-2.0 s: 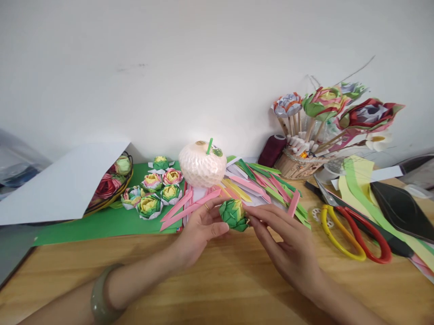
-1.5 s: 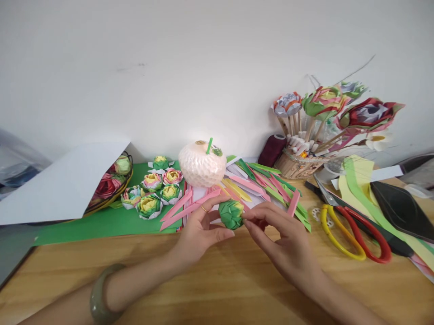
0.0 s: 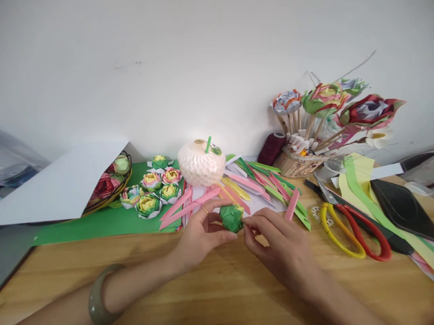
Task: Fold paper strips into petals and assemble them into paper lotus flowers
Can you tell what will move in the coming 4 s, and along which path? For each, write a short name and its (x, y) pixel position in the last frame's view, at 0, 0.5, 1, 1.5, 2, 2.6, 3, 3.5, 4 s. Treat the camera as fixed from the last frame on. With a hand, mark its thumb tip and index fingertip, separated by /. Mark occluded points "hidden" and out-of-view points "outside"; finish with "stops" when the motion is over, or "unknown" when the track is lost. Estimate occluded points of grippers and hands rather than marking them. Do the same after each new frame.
right hand: (250, 224)/(241, 228) (239, 221)/(242, 231) (244, 215)/(253, 238) (239, 229)/(246, 237) (243, 224)/(246, 236) (243, 229)/(239, 238) (243, 235)/(248, 244) (242, 229)/(247, 237) (250, 223)/(240, 220)

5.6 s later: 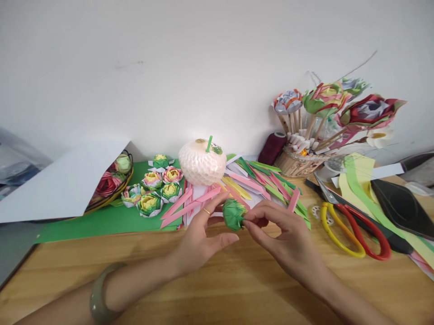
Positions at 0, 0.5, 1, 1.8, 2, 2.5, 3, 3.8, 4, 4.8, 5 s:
left hand: (236, 236)/(230, 194) (235, 231)/(229, 198) (236, 229)/(230, 199) (232, 223)/(226, 196) (232, 224)/(226, 196) (234, 228)/(228, 198) stops
right hand: (248, 220)/(245, 226) (250, 221)/(245, 229) (250, 220)/(241, 223) (247, 219)/(235, 217) (242, 217)/(237, 224) (242, 218)/(243, 231) (241, 217)/(240, 227) (244, 217)/(240, 226) (240, 220)/(242, 230) stops

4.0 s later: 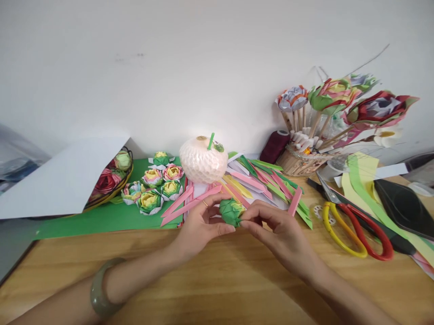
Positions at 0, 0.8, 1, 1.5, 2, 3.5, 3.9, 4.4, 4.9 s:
left hand: (237, 229)/(230, 199) (236, 227)/(229, 198) (237, 229)/(230, 198) (238, 233)/(231, 201) (236, 227)/(228, 198) (236, 227)/(229, 195) (236, 229)/(231, 200) (233, 230)/(236, 204) (236, 231)/(228, 187)
right hand: (242, 219)/(244, 229) (244, 221)/(244, 231) (243, 222)/(243, 231) (242, 223)/(241, 232) (245, 220)/(237, 226) (261, 221)/(247, 215) (250, 219)/(242, 221) (245, 220)/(245, 225) (248, 219)/(245, 229)

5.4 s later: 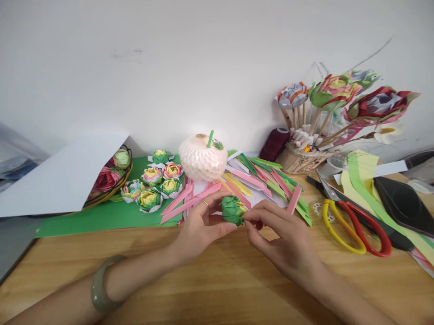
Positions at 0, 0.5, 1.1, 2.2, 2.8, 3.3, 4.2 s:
right hand: (251, 220)/(241, 224) (248, 220)/(243, 224) (245, 215)/(247, 235) (250, 225)/(238, 223) (241, 218)/(237, 230) (246, 216)/(241, 224) (251, 224)/(241, 224)

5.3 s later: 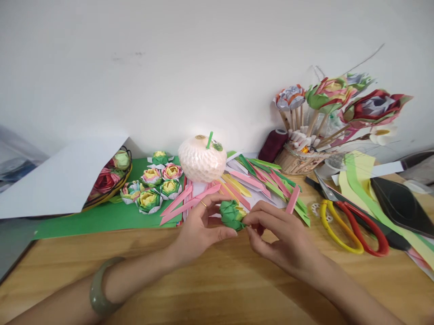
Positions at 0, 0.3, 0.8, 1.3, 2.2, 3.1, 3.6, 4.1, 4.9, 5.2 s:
green paper lotus flower with yellow center: (233, 215) (231, 211) (230, 211) (233, 216) (232, 214) (231, 216) (233, 213) (228, 207) (228, 209) (231, 211)
left hand: (238, 233)/(230, 200) (237, 227)/(228, 199) (238, 228)/(226, 200) (239, 237)/(231, 202) (236, 235)/(231, 198) (238, 236)/(232, 202) (237, 233)/(230, 198) (234, 227)/(223, 194) (235, 230)/(223, 196) (233, 232)/(227, 200)
right hand: (251, 226)/(243, 232) (250, 220)/(241, 225) (247, 220)/(240, 227) (244, 226)/(246, 236) (242, 221)/(242, 232) (240, 224)/(242, 234) (245, 221)/(245, 233) (252, 221)/(240, 213) (252, 228)/(245, 230) (250, 226)/(239, 226)

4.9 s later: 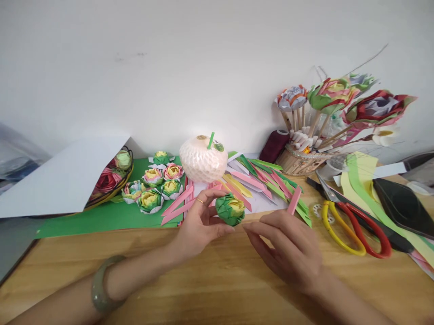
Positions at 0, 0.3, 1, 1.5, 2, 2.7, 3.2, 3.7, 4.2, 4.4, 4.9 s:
left hand: (236, 231)/(225, 197) (235, 232)/(229, 201) (228, 229)/(235, 203) (234, 234)/(235, 196) (234, 232)/(229, 196) (233, 229)/(228, 192) (232, 230)/(232, 193) (236, 232)/(236, 195) (235, 227)/(231, 195) (233, 225)/(230, 194) (237, 228)/(231, 198)
right hand: (253, 228)/(246, 231) (252, 227)/(241, 227) (250, 223)/(243, 228) (254, 221)/(247, 224) (252, 225)/(244, 226) (249, 216)/(243, 221) (249, 223)/(245, 230) (252, 224)/(246, 229) (250, 222)/(241, 225) (245, 215)/(245, 228) (249, 220)/(244, 226)

